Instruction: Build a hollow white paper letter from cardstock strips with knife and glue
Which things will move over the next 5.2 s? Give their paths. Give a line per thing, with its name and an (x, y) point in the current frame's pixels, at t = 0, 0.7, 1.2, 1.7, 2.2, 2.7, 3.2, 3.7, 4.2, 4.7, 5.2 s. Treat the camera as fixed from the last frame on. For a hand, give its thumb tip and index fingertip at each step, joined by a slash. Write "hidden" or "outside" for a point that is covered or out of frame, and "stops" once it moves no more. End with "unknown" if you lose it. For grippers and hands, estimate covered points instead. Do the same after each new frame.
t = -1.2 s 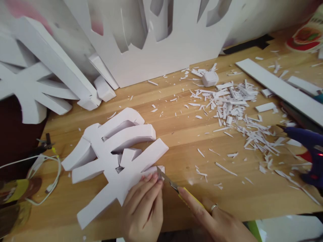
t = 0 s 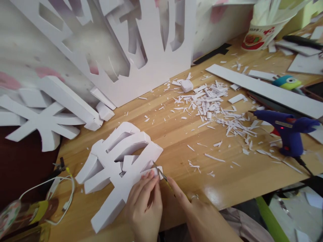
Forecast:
hollow white paper letter: (119, 169) (120, 168) (120, 171) (118, 172) (115, 175) (116, 173) (114, 175) (150, 231) outside outside outside
yellow utility knife: (174, 190) (178, 193) (179, 193) (185, 197) (202, 182) (211, 183) (218, 182) hidden hidden hidden hidden
left hand: (154, 179)/(158, 177) (155, 178)/(159, 178) (155, 179)/(158, 178) (153, 183)/(159, 180) (135, 207)/(140, 193) (146, 179)/(156, 165) (132, 178)/(134, 157) unknown
right hand: (197, 217)/(168, 180) (204, 221)/(173, 181) (204, 215)/(173, 179) (199, 208)/(176, 177) (197, 188)/(190, 172) (200, 185)/(193, 174) (211, 193)/(197, 177) unknown

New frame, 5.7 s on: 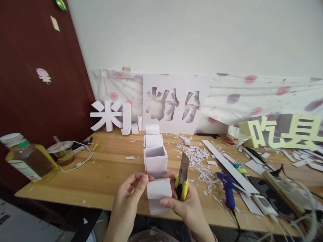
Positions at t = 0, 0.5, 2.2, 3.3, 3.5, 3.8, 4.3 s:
hollow white paper letter: (156, 168) (160, 167) (165, 162) (167, 164) (166, 164) (167, 163) (159, 156)
yellow utility knife: (182, 184) (187, 184) (193, 181) (197, 184) (197, 184) (196, 184) (206, 181)
left hand: (147, 174)/(149, 179) (129, 172)/(129, 179) (165, 191)/(164, 173) (172, 188)/(168, 175) (172, 188)/(167, 175) (172, 189)/(167, 171) (175, 181)/(171, 174)
right hand: (159, 201)/(162, 179) (163, 197)/(165, 176) (173, 191)/(173, 172) (177, 192)/(178, 174) (177, 191)/(178, 172) (178, 190)/(180, 173) (184, 176)/(187, 169)

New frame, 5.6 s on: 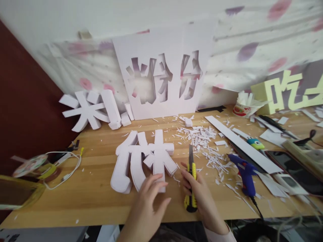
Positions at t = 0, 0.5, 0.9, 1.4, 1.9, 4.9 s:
hollow white paper letter: (143, 161) (141, 162) (148, 154) (158, 143) (161, 142) hidden
yellow utility knife: (191, 178) (185, 170) (191, 166) (176, 176) (174, 179) hidden
left hand: (160, 190)/(163, 180) (125, 181)/(118, 165) unknown
right hand: (178, 167)/(178, 164) (174, 161)/(173, 163) (184, 160)/(183, 165) (183, 185)/(174, 171) (179, 187)/(174, 171) unknown

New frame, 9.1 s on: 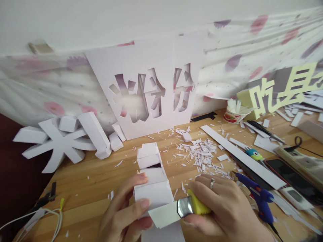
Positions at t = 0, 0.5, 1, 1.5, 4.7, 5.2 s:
hollow white paper letter: (155, 188) (162, 188) (159, 191) (156, 193) hidden hidden
yellow utility knife: (192, 205) (199, 193) (202, 201) (191, 203) hidden hidden
left hand: (145, 214)/(149, 202) (154, 202)/(160, 195) (146, 209)/(152, 203) (144, 211)/(150, 204) unknown
right hand: (185, 221)/(196, 204) (192, 206)/(198, 193) (202, 209)/(203, 197) (185, 219)/(196, 205) unknown

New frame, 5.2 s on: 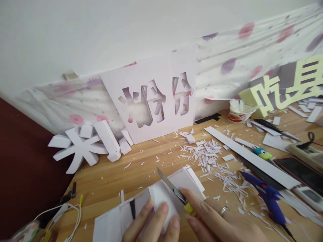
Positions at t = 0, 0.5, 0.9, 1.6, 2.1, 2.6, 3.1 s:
hollow white paper letter: hidden (146, 188) (146, 183) (150, 187) (151, 168) (161, 166) (161, 167)
yellow utility knife: hidden hidden (188, 184) (185, 181) (187, 174) (211, 196) (209, 192)

